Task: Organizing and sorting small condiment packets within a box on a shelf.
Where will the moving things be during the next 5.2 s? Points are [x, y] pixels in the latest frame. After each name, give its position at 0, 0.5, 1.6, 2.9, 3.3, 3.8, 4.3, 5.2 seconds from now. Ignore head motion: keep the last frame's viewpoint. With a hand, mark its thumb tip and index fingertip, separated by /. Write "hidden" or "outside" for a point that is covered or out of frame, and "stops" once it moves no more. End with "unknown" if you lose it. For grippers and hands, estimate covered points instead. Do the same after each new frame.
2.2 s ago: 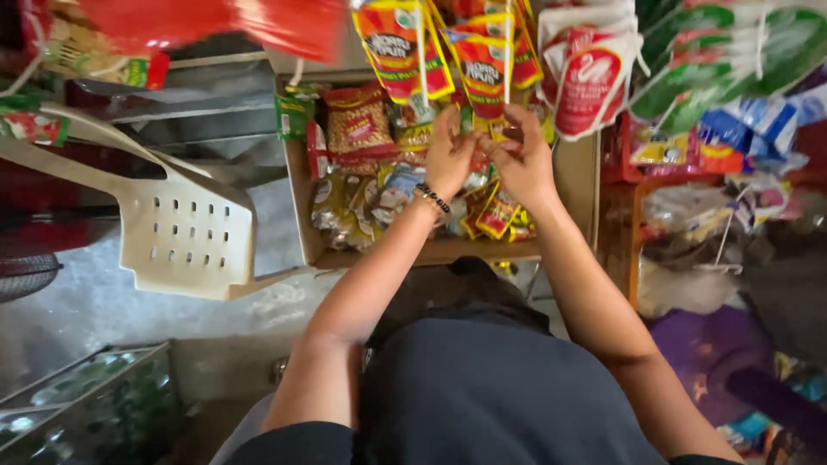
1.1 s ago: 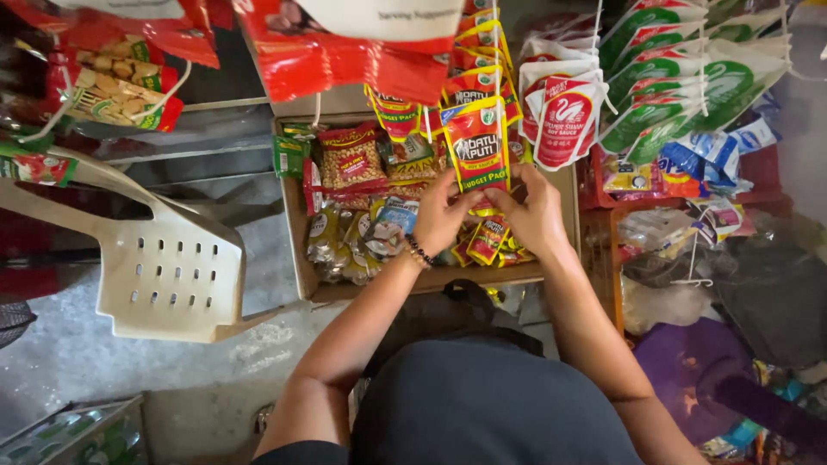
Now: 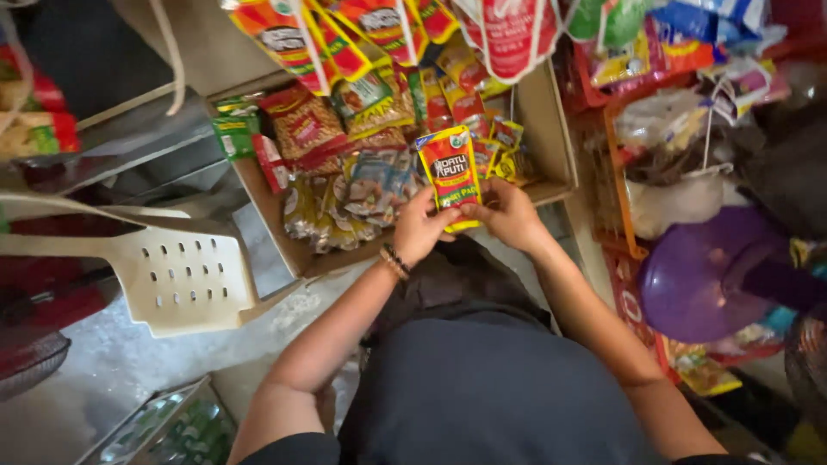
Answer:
red and yellow Datu Puti pouch: [451, 173] [503, 184] hidden [512, 156] [512, 156] [512, 156] hidden hidden
red and yellow Datu Puti pouch: [284, 41] [284, 41] [284, 41] [311, 61] [338, 116] [440, 170] [508, 166] [509, 160]
left hand: [457, 210]/[455, 188] [491, 200]/[493, 186] [381, 99]/[366, 91] [348, 120]/[336, 94] [370, 166]/[362, 145] [445, 200]/[446, 186] [495, 184]/[498, 171] [398, 114]/[387, 103]
right hand: [465, 209]/[472, 201] [490, 226]/[484, 216] [396, 154]/[405, 102] [345, 104]/[354, 104] [371, 159]/[368, 145] [451, 198]/[447, 194] [510, 205]/[504, 199] [411, 134]/[402, 119]

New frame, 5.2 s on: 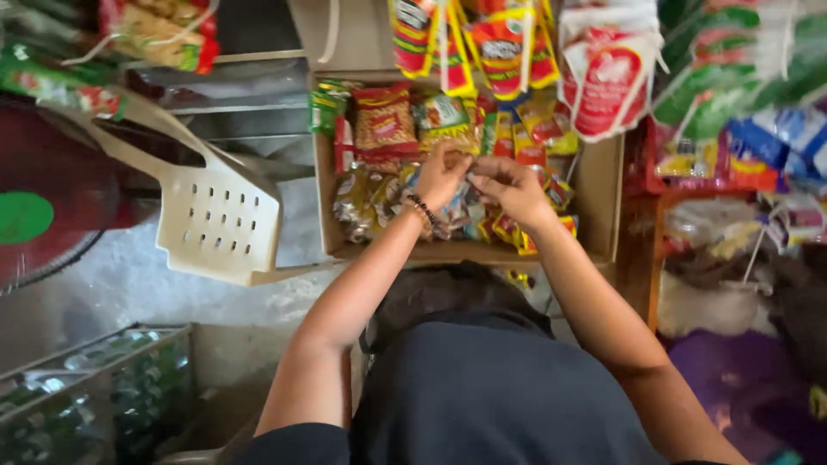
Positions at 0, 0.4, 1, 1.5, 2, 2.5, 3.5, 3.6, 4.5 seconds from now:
red and yellow Datu Puti pouch: [416, 26] [416, 26] [443, 38] [437, 89] [466, 145] [530, 216] [589, 213] hidden hidden
red and yellow Datu Puti pouch: hidden hidden hidden [433, 12] [433, 12] [433, 12] [433, 12] [433, 12] outside
left hand: [469, 160]/[461, 148] [415, 45]/[381, 24] [451, 90]/[442, 62] [465, 139]/[457, 116] [482, 199]/[474, 168] [514, 240]/[509, 227] [535, 223]/[531, 212] [532, 207]/[526, 193] [482, 28]/[465, 7]
right hand: [478, 179]/[474, 165] [438, 100]/[450, 44] [458, 75]/[465, 64] [465, 120]/[467, 109] [483, 182]/[488, 169] [521, 237]/[519, 242] [553, 235]/[549, 226] [547, 219]/[543, 210] [502, 55]/[516, 11]

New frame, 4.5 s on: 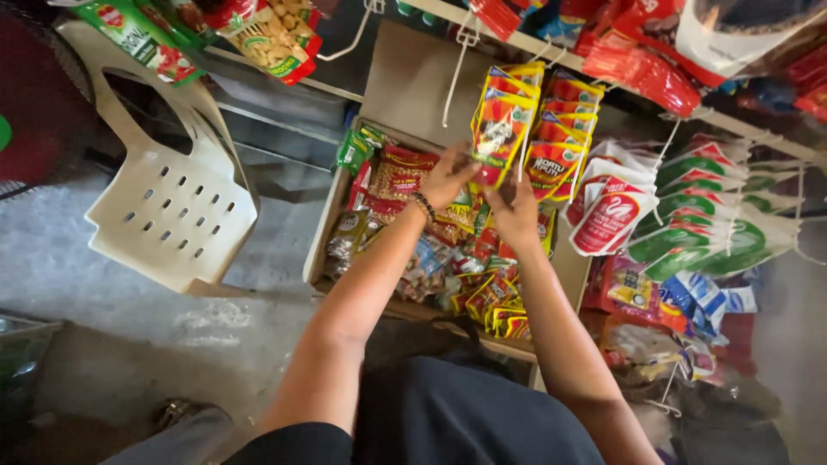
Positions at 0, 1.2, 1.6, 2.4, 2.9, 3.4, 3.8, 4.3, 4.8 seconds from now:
red and yellow Datu Puti pouch: [498, 136] [499, 287] [495, 324] [553, 329] hidden hidden hidden hidden hidden
red and yellow Datu Puti pouch: hidden [497, 155] [497, 155] [497, 155] [497, 155] [497, 155] [500, 115] [495, 149] [483, 210]
left hand: [476, 161]/[465, 138] [485, 331]/[488, 304] [482, 344]/[485, 335] [532, 337]/[527, 323] [527, 300]/[521, 295] [483, 176]/[479, 163] [489, 99]/[483, 92] [491, 136]/[499, 130] [475, 193]/[482, 192]
right hand: [488, 190]/[507, 161] [497, 334]/[501, 328] [481, 356]/[479, 356] [524, 366]/[518, 360] [523, 316]/[521, 301] [506, 204]/[529, 160] [509, 161]/[512, 138] [519, 160]/[522, 147] [483, 236]/[493, 213]

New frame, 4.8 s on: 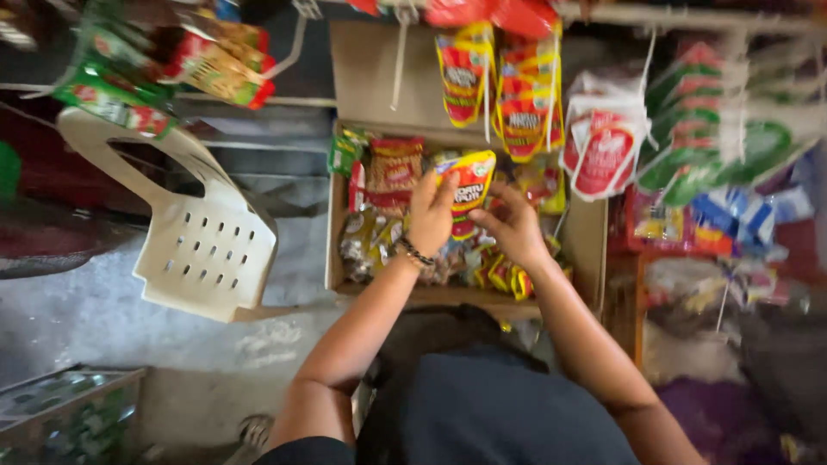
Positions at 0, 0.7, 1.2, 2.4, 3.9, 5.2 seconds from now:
red and yellow Datu Puti pouch: [467, 191] [541, 262] [574, 276] hidden hidden hidden
red and yellow Datu Puti pouch: [522, 124] [522, 124] [522, 124] [546, 103] [502, 226] hidden
left hand: [454, 175]/[462, 173] [531, 272]/[532, 249] [581, 301]/[574, 290] [525, 96]/[510, 75] [505, 197]/[498, 199] [524, 184]/[521, 171]
right hand: [474, 216]/[481, 190] [516, 290]/[514, 287] [590, 300]/[578, 303] [594, 85]/[592, 72] [514, 253]/[504, 250] [536, 178]/[533, 171]

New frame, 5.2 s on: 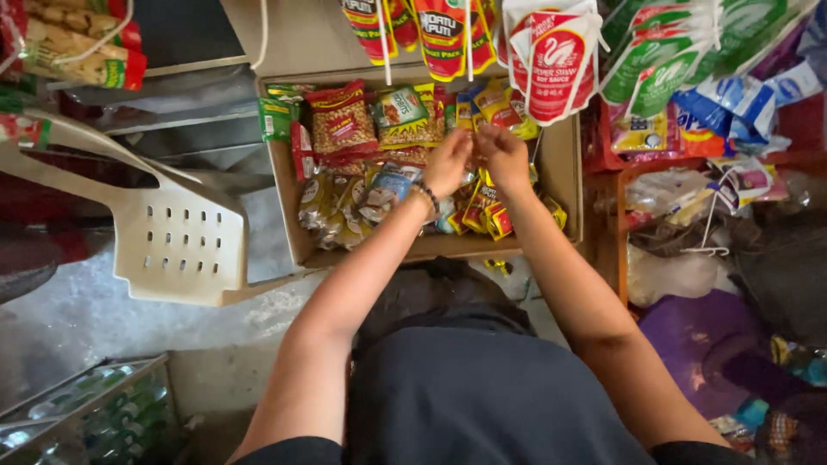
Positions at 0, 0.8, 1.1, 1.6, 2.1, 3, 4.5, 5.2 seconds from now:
red and yellow Datu Puti pouch: [442, 32] [445, 34] [445, 67] [461, 134] [489, 185] hidden hidden hidden
red and yellow Datu Puti pouch: hidden outside outside outside outside outside [450, 41] [474, 141]
left hand: [473, 142]/[470, 125] [455, 92]/[453, 77] [464, 126]/[459, 94] [470, 189]/[464, 157] [478, 214]/[476, 199] [490, 165]/[489, 159] [465, 94]/[456, 66] [474, 182]/[470, 160]
right hand: [482, 135]/[479, 127] [458, 88]/[457, 75] [466, 124]/[469, 99] [480, 189]/[479, 165] [487, 213]/[481, 206] [499, 168]/[495, 160] [468, 80]/[473, 66] [482, 174]/[481, 166]

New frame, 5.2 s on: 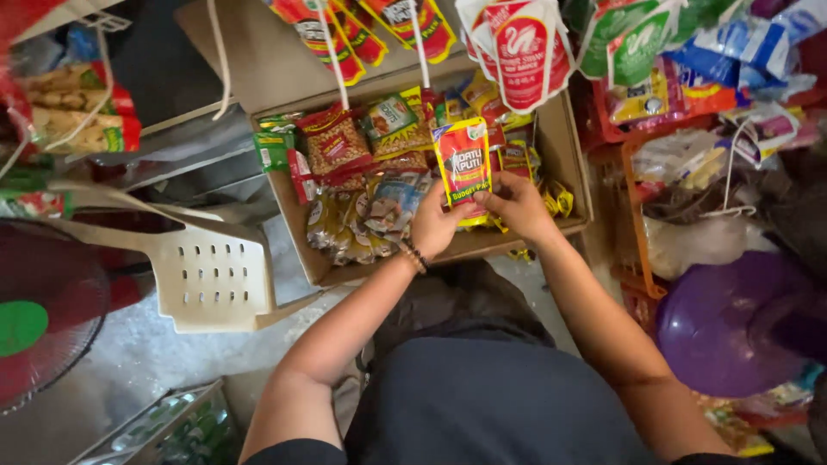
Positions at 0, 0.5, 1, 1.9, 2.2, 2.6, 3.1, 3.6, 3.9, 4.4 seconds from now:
red and yellow Datu Puti pouch: [464, 165] [504, 199] [501, 185] hidden hidden hidden hidden hidden hidden hidden
red and yellow Datu Puti pouch: [407, 18] [407, 18] [407, 18] [407, 18] outside outside [470, 58] [507, 100] [523, 136] [557, 146]
left hand: [472, 204]/[465, 182] [497, 205]/[496, 198] [490, 188]/[494, 184] [442, 12]/outside [439, 14]/outside [453, 49]/[448, 21] [473, 128]/[463, 104] [486, 173]/[476, 145] [501, 175]/[496, 163] [522, 174]/[521, 161]
right hand: [477, 196]/[475, 187] [508, 210]/[508, 215] [500, 196]/[493, 194] [443, 10]/outside [441, 10]/outside [455, 45]/[459, 25] [480, 129]/[483, 101] [499, 172]/[501, 153] [507, 181]/[501, 178] [537, 182]/[529, 179]

